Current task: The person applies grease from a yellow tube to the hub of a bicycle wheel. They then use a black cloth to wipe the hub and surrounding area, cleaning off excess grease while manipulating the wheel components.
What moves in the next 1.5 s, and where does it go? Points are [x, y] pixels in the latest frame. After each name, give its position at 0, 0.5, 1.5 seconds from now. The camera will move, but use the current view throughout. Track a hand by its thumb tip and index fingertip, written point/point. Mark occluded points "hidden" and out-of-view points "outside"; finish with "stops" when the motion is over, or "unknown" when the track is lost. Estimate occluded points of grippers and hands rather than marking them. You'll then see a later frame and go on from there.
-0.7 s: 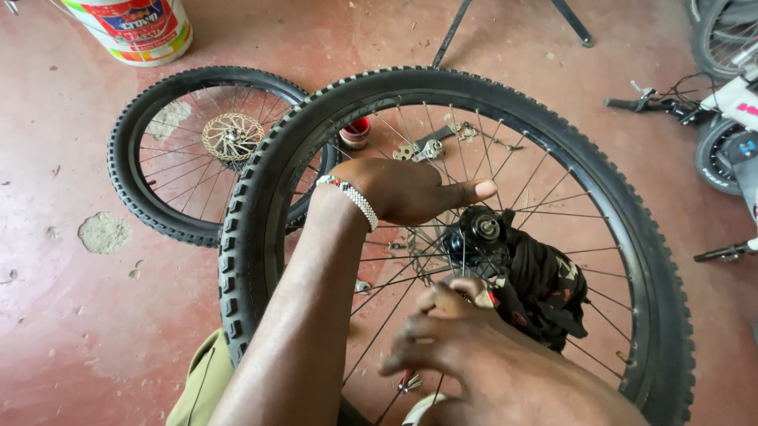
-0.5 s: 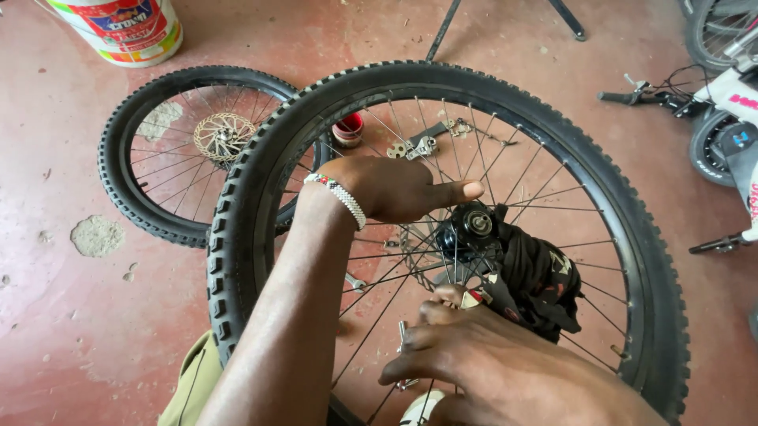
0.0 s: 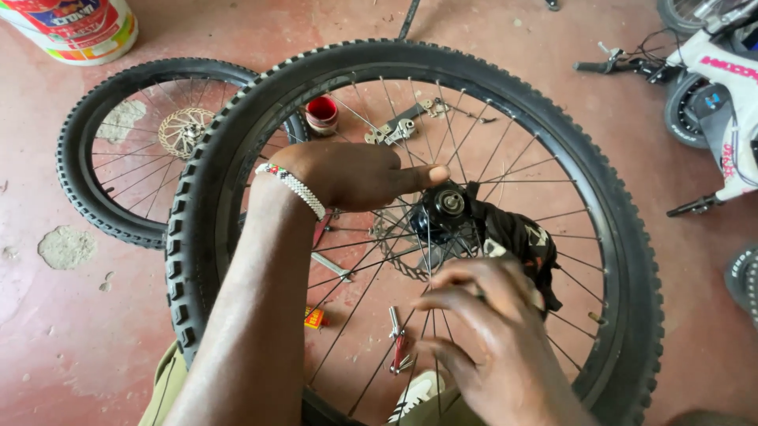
black printed cloth: [519, 251] [514, 272] [514, 272]
left hand: [435, 177]/[386, 190] [424, 183]/[371, 197] [423, 193]/[375, 202]
right hand: [410, 341]/[420, 314] [434, 364]/[428, 318] [554, 351]/[556, 357]

